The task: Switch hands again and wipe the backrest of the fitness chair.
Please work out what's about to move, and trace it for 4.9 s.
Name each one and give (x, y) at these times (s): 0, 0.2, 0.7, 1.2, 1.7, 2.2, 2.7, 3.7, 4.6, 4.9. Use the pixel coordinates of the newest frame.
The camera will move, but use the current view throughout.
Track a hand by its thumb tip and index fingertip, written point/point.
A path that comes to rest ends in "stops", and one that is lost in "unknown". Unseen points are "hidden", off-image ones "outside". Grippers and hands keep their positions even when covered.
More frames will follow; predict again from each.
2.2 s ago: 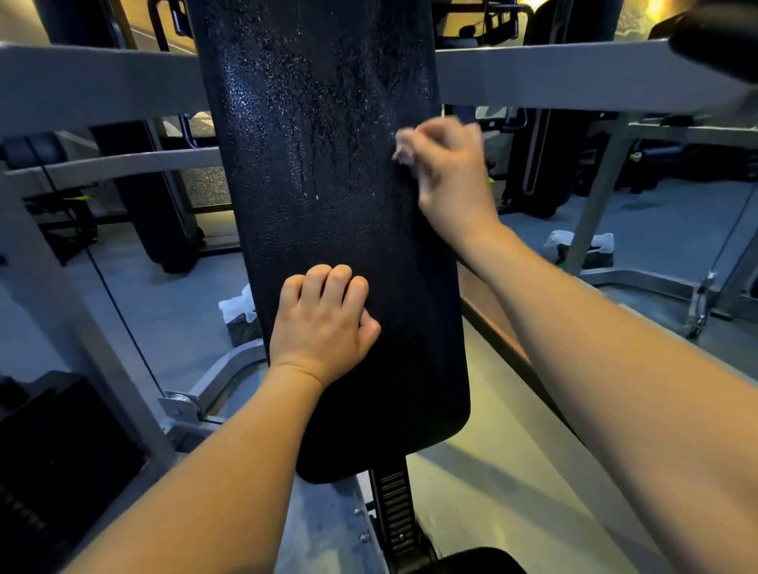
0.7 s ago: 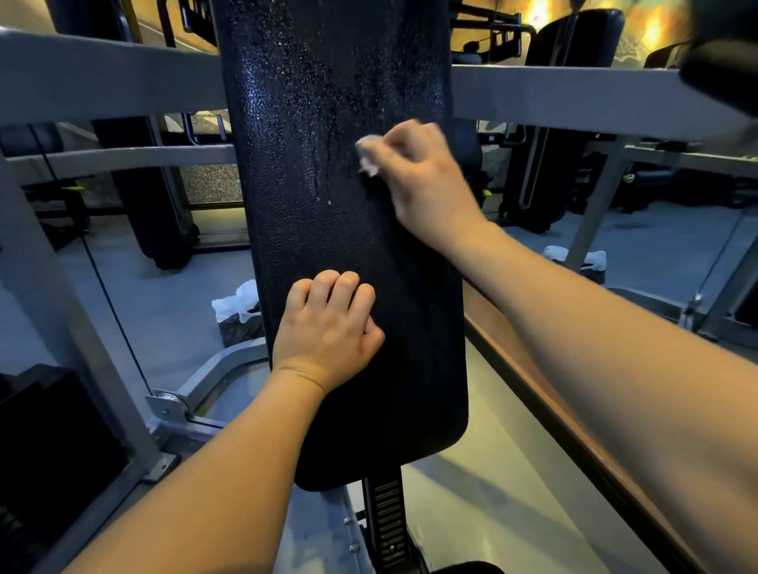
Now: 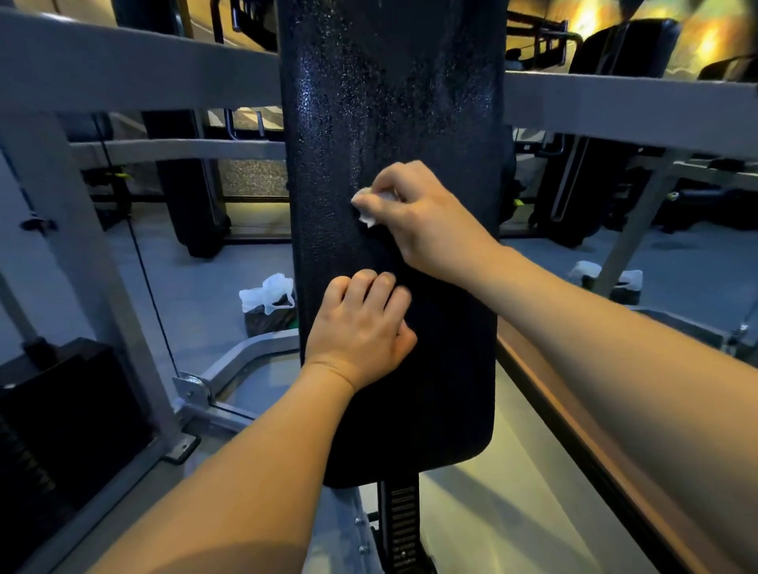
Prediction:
crumpled white wipe: (367, 208) (366, 172) (344, 189) (315, 103) (291, 90) (295, 167) (338, 171) (407, 144) (410, 170) (422, 161)
right hand: (379, 205)/(356, 198) (385, 171)/(362, 162) (366, 188)/(337, 172) (346, 105)/(321, 99) (328, 105)/(303, 92) (324, 178)/(298, 158) (348, 178)/(335, 166) (415, 141)/(412, 120) (419, 157)/(423, 156) (421, 176)/(438, 145)

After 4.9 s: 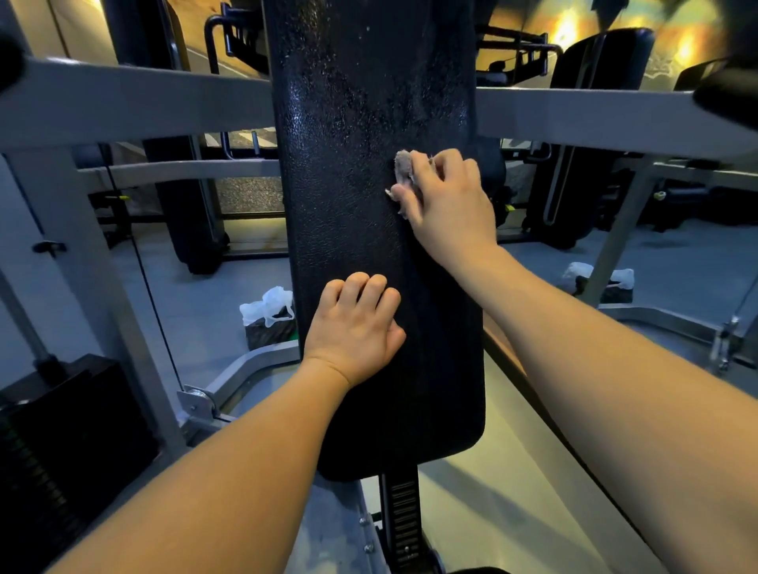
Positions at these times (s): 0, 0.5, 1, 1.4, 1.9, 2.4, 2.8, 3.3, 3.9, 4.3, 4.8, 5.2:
crumpled white wipe: (404, 174) (360, 212) (333, 167) (447, 134) (439, 119) (450, 107) (474, 113) (442, 124) (366, 144) (408, 179) (441, 220) (547, 106)
left hand: (386, 322)/(378, 301) (298, 199)/(255, 193) (296, 207)/(254, 193) (297, 207)/(255, 194) (298, 206)/(263, 198) (299, 210)/(263, 199) (301, 208)/(266, 200) (302, 207)/(274, 202) (284, 203)/(292, 220) (275, 195)/(282, 215) (304, 218)/(284, 244) (517, 73)/(535, 87)
right hand: (403, 187)/(417, 159) (371, 225)/(367, 185) (346, 173)/(335, 140) (463, 130)/(472, 120) (425, 125)/(446, 119) (452, 117)/(461, 109) (477, 111)/(488, 112) (448, 121)/(460, 124) (384, 152)/(395, 155) (422, 187)/(434, 188) (449, 215)/(460, 227) (570, 83)/(530, 102)

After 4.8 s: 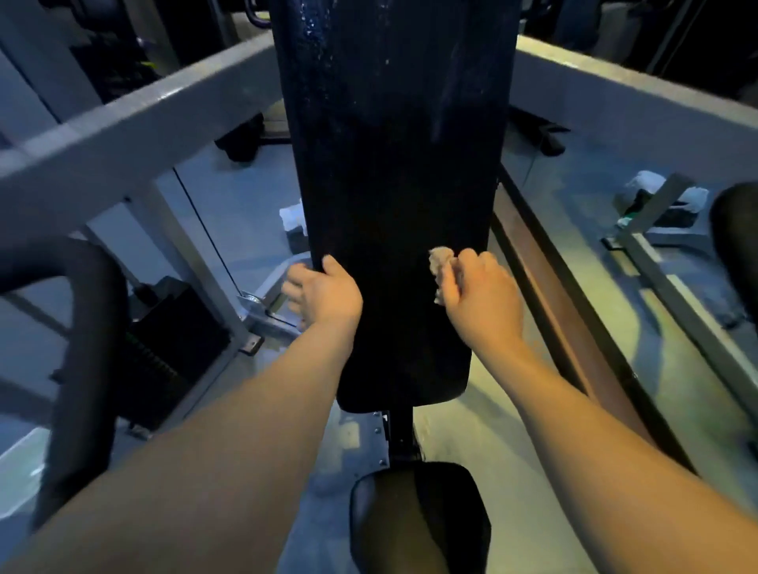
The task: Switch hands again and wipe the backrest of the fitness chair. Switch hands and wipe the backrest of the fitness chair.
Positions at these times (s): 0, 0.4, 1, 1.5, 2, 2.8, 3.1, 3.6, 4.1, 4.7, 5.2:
crumpled white wipe: (442, 267) (469, 365) (512, 510) (448, 320) (483, 219) (505, 208) (509, 201) (506, 171) (514, 149) outside outside
left hand: (323, 260)/(309, 271) (455, 336)/(467, 344) unknown
right hand: (448, 266)/(457, 275) (499, 336)/(476, 321) (722, 555)/(557, 509) (430, 278)/(428, 280) (493, 177)/(494, 202) (504, 165)/(481, 177) (491, 156)/(477, 172) (510, 154)/(486, 151) (516, 137)/(514, 137) outside outside

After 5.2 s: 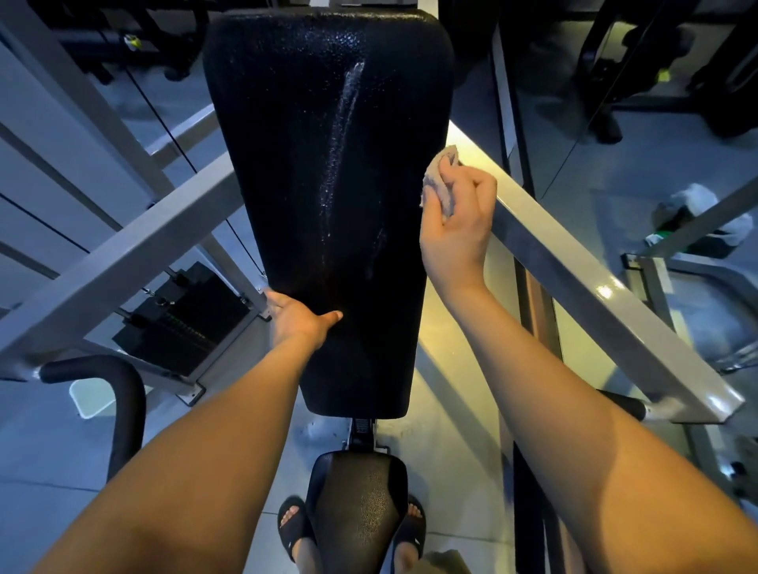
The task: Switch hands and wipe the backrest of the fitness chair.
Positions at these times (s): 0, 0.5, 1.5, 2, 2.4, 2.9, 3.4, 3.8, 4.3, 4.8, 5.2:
crumpled white wipe: (441, 178) (411, 239) (383, 298) (375, 298) (372, 305) (358, 293) (353, 289) (360, 305) (346, 337) (321, 275) (328, 288)
left hand: (338, 312)/(263, 286) (337, 312)/(263, 287) (337, 312)/(262, 288) (337, 314)/(262, 288) (337, 314)/(263, 288) (338, 313)/(265, 288) (337, 314)/(264, 288) (321, 322)/(261, 291) (347, 334)/(346, 332) (338, 285)/(323, 270) (333, 308)/(333, 287)
right hand: (430, 190)/(442, 170) (415, 259)/(407, 240) (396, 319)/(382, 303) (392, 318)/(380, 302) (391, 332)/(375, 313) (370, 308)/(358, 291) (366, 300)/(352, 282) (372, 322)/(358, 303) (356, 350)/(349, 330) (383, 290)/(391, 295) (381, 279)/(387, 291)

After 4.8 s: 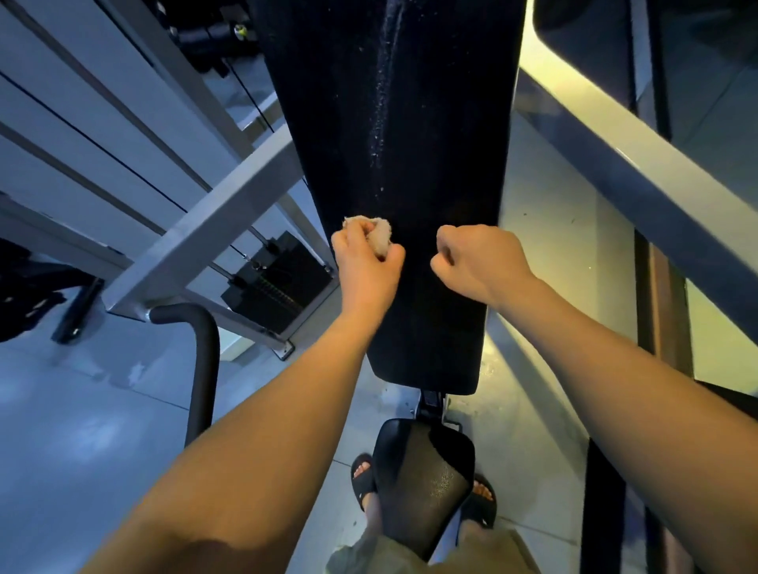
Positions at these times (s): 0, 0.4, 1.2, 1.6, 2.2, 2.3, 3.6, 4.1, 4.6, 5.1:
crumpled white wipe: (372, 233) (383, 249) (362, 195) (375, 216) (354, 164) (344, 120) (415, 229) (419, 214) (412, 234) (393, 197)
left hand: (389, 244)/(374, 228) (388, 270)/(388, 248) (368, 222)/(360, 200) (384, 227)/(380, 212) (359, 176)/(355, 157) (344, 141)/(338, 116) (416, 244)/(420, 218) (416, 225)/(422, 199) (411, 254)/(412, 231) (394, 222)/(398, 193)
right hand: (440, 251)/(450, 257) (438, 238)/(445, 252) (453, 209)/(493, 203) (452, 208)/(492, 201) (453, 210)/(492, 200) (452, 211)/(491, 201) (453, 210)/(492, 199) (458, 212)/(493, 201) stops

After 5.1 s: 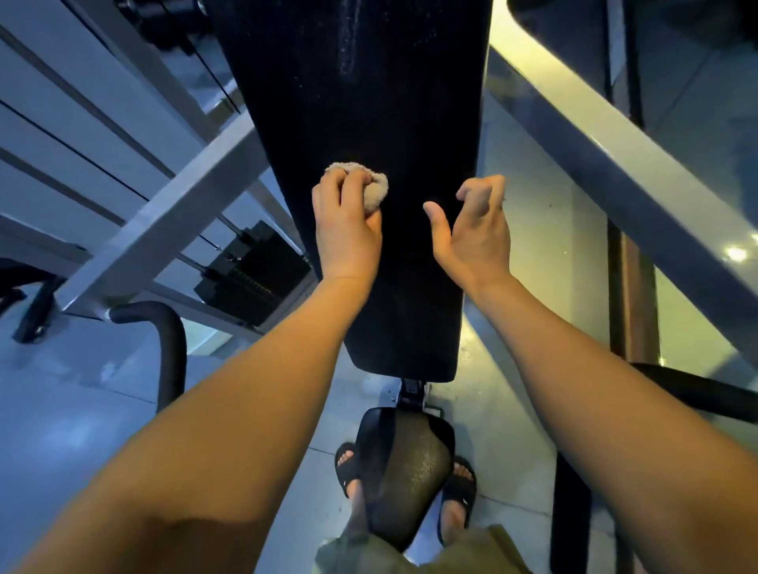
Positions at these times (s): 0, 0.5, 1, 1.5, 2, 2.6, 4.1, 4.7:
crumpled white wipe: (364, 186) (384, 334) (347, 336) (347, 339) (387, 271) (349, 256) (264, 200) (276, 197)
left hand: (366, 212)/(369, 182) (375, 335)/(389, 332) (326, 331)/(339, 322) (330, 318)/(349, 317) (327, 267)/(348, 269) (267, 243)/(274, 216) (257, 201)/(258, 190) (269, 199)/(283, 189)
right hand: (432, 202)/(464, 195) (446, 244)/(451, 226) (350, 340)/(347, 314) (351, 319)/(344, 303) (397, 263)/(398, 255) (351, 257)/(344, 238) (332, 217)/(317, 207) (331, 225)/(317, 202)

